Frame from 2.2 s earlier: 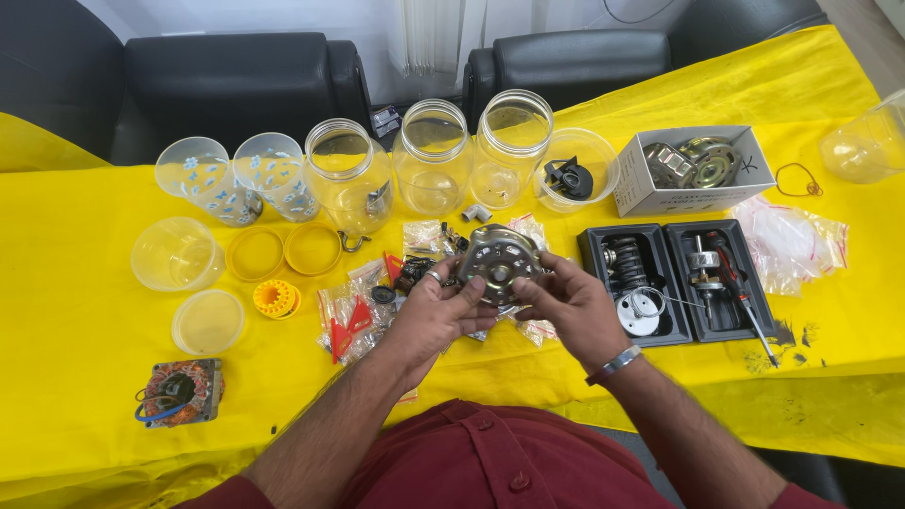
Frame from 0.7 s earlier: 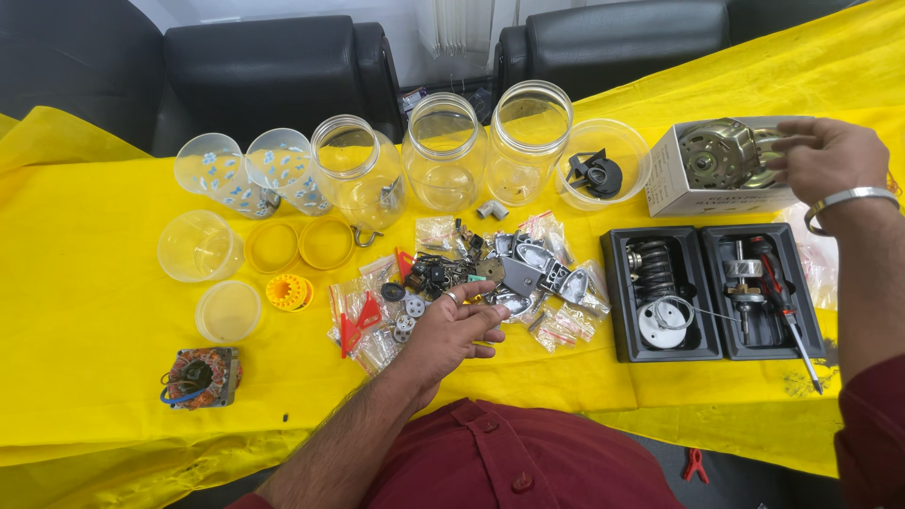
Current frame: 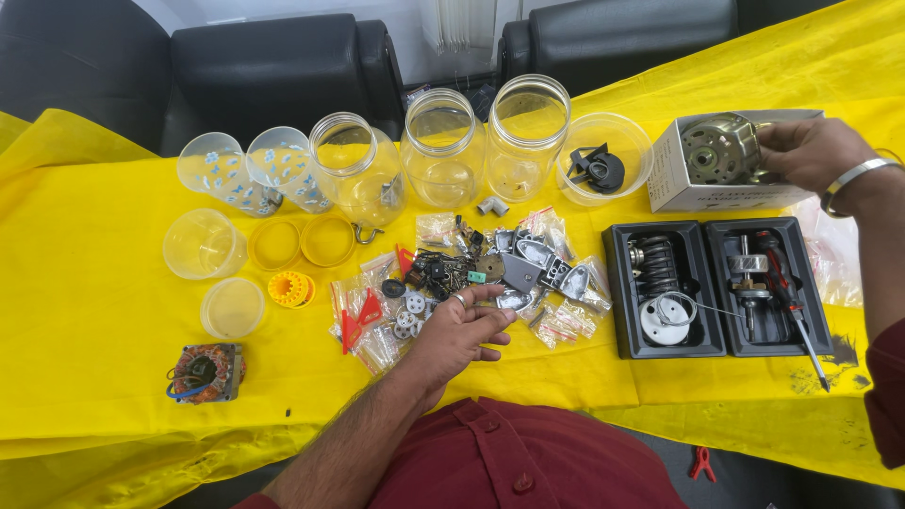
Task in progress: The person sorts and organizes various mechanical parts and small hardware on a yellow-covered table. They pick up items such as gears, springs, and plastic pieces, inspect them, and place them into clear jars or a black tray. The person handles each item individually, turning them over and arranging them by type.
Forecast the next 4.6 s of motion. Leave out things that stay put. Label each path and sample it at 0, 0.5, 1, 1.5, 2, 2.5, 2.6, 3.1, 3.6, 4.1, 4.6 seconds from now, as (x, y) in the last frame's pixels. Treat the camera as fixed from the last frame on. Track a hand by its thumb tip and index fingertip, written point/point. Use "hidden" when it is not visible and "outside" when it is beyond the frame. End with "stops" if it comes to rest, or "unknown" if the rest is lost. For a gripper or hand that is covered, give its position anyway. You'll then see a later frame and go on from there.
round metal motor cover: (723, 148) (784, 137) (762, 132) (757, 137) (745, 143) stops
flat gray plate: (519, 273) (519, 273) (519, 273) (519, 273) (519, 273) (519, 273) (519, 273) (503, 271) (425, 301) (310, 160) (323, 200)
left hand: (511, 315)/(503, 294) (512, 317)/(505, 298) (515, 321)/(505, 300) (514, 321)/(506, 300) (513, 319)/(507, 298) (457, 308)/(454, 288) (435, 306)/(433, 285) (380, 328)/(378, 307) (390, 302)/(410, 302) (268, 170)/(284, 168) (276, 161)/(280, 156)
right hand: (756, 154)/(750, 147) (840, 114)/(825, 108) (834, 114)/(802, 101) (744, 152)/(821, 125) (764, 166)/(818, 155) (553, 282)/(558, 267) (532, 296)/(541, 272) (488, 293)/(505, 278) (421, 310)/(416, 307) (479, 289)/(477, 284) (498, 295)/(496, 288)

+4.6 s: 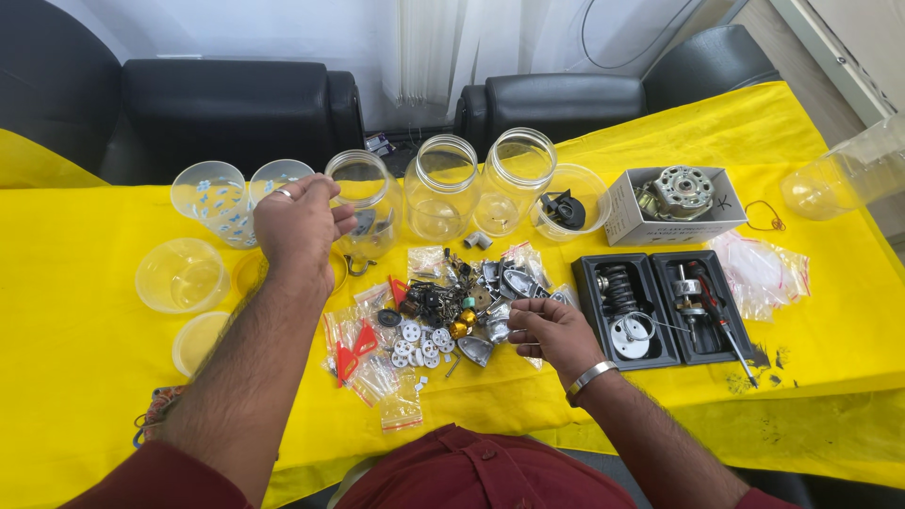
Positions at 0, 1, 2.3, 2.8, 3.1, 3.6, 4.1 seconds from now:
brown metal gear disc: (479, 298) (483, 301) (352, 298) (264, 190) hidden hidden hidden
left hand: (328, 185)/(325, 181) (389, 375)/(389, 362) (347, 313)/(347, 306) (249, 192)/(239, 187) (265, 206)/(254, 189) (354, 373)/(338, 352) (340, 366)/(324, 347)
right hand: (519, 314)/(514, 309) (478, 325)/(476, 291) (459, 335)/(459, 323) (473, 332)/(477, 321) (468, 333)/(471, 322) (453, 347)/(456, 336) (429, 347)/(433, 335)

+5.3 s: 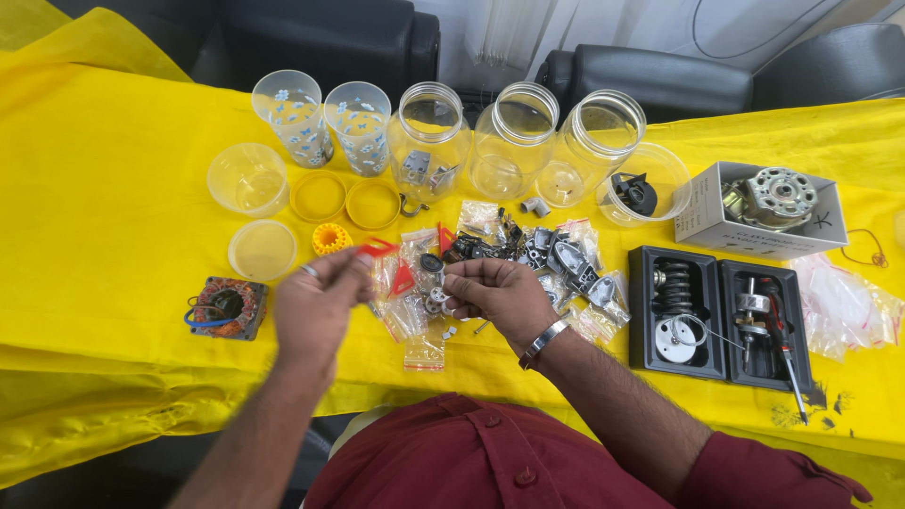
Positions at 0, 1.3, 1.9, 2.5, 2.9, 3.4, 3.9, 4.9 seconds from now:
red triangular plastic piece: (376, 249) (305, 149) stops
red triangular plastic piece: (402, 279) (402, 279) (402, 279) (402, 279) (402, 279) (407, 276) (397, 277) (456, 289)
black plastic wheel: (430, 263) (430, 263) (433, 251) (479, 276) (538, 279) hidden hidden hidden
left hand: (364, 258)/(365, 255) (406, 273)/(398, 243) (424, 246)/(427, 253) (475, 272)/(484, 282) (506, 287)/(509, 283) (436, 283)/(434, 257) (409, 283)/(398, 267) (455, 282)/(463, 275)
right hand: (453, 280)/(446, 275) (484, 280)/(481, 277) (482, 273)/(478, 269) (509, 270)/(496, 269) (571, 272)/(560, 275) (673, 209)/(672, 211) (573, 271)/(568, 265) (488, 270)/(475, 265)

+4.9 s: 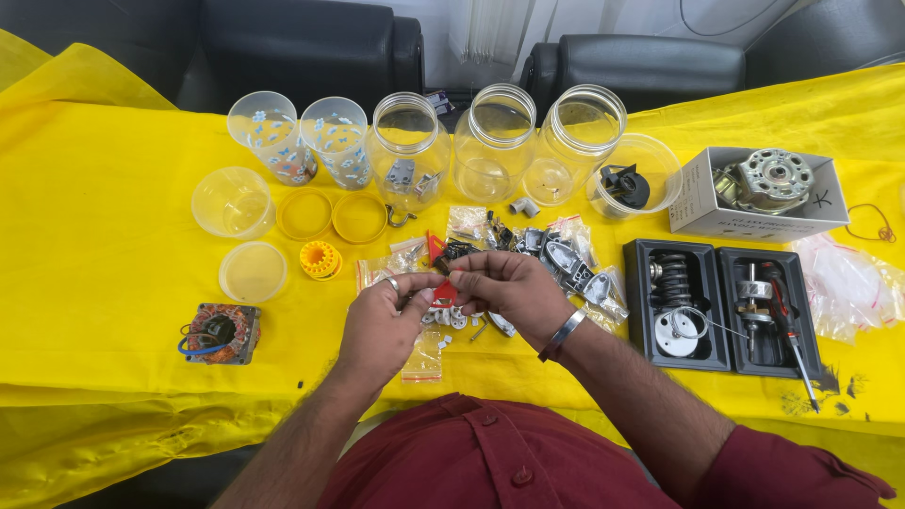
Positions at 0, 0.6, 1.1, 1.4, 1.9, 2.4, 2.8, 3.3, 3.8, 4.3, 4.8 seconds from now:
red triangular plastic piece: (444, 294) (426, 267) (327, 207) (243, 117) (291, 164) stops
small zip bag of white parts: (400, 324) (400, 324) (400, 324) (400, 324) (400, 324) (394, 323) (396, 303) (455, 241) (475, 246) (467, 248) (466, 276)
left hand: (432, 290)/(441, 282) (416, 290)/(410, 256) (306, 211)/(305, 213) (241, 120)/(228, 114) (340, 274)/(338, 266) (349, 316)/(341, 301) (368, 306)/(363, 304) (443, 273)/(449, 264) (443, 252)/(454, 254) (455, 258)/(430, 223) (438, 251)/(429, 231)
right hand: (464, 276)/(453, 271) (459, 252)/(444, 257) (453, 258)/(444, 261) (466, 257)/(460, 263) (455, 273)/(450, 276) (461, 283)/(456, 285) (471, 285)/(466, 286) (479, 263)/(464, 273) (502, 262)/(491, 258) (505, 254)/(512, 220) (483, 259)/(470, 264)

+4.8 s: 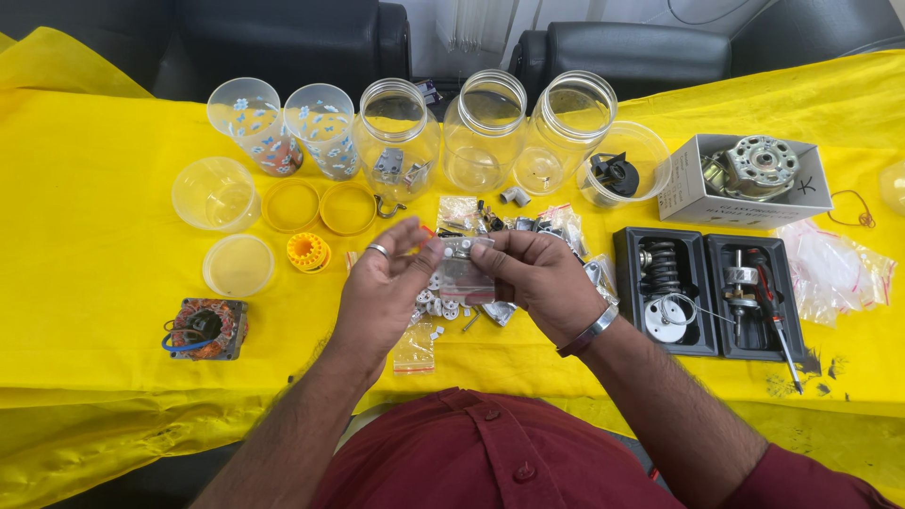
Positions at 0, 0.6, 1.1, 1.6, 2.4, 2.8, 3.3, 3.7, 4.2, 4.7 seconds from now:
small zip bag of white parts: (464, 270) (447, 282) (441, 274) (452, 266) (520, 88) (489, 155) stops
small torsion spring: hidden hidden hidden hidden hidden hidden (488, 215) (488, 216) (524, 239) (497, 256)
left hand: (437, 244)/(427, 224) (419, 266)/(434, 263) (413, 290)/(422, 282) (422, 281)/(431, 277) (434, 277)/(429, 270) (405, 294)/(397, 278) (411, 297)/(403, 281) (440, 285)/(433, 263) (511, 246)/(513, 241) (496, 273)/(492, 258)
right hand: (484, 252)/(470, 257) (466, 263)/(457, 265) (440, 266)/(437, 236) (443, 275)/(445, 238) (522, 105)/(520, 110) (518, 204)/(520, 202) (487, 227)/(500, 212) (497, 224)/(489, 229) (539, 251)/(533, 250) (516, 268)/(512, 261)

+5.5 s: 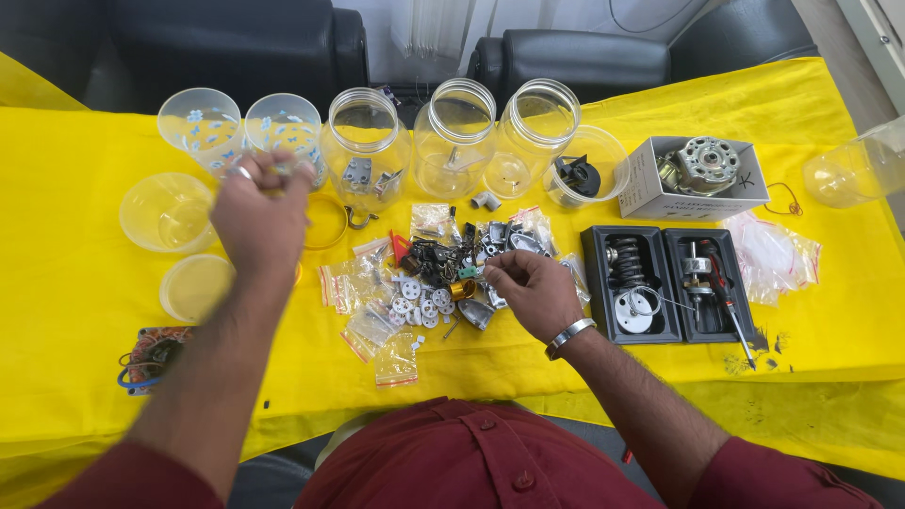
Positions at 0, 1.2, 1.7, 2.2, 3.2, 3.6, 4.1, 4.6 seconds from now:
small white plastic gear: hidden (414, 311) (419, 282) (443, 280) (517, 161) stops
gray tapered shell piece: (528, 253) (528, 253) (528, 253) (528, 253) (528, 253) (530, 249) (520, 268) (486, 268)
left hand: (308, 170)/(290, 162) (403, 320)/(399, 301) (411, 284)/(425, 289) (434, 276)/(443, 292) (412, 312)/(412, 301) (411, 305)/(409, 294) (472, 286)/(466, 268) (460, 266)/(466, 263)
right hand: (488, 273)/(491, 269) (425, 325)/(431, 304) (424, 301)/(424, 272) (445, 303)/(451, 271) (554, 195)/(560, 186) (533, 268)/(540, 243) (543, 259)/(522, 261) (508, 263)/(493, 272)

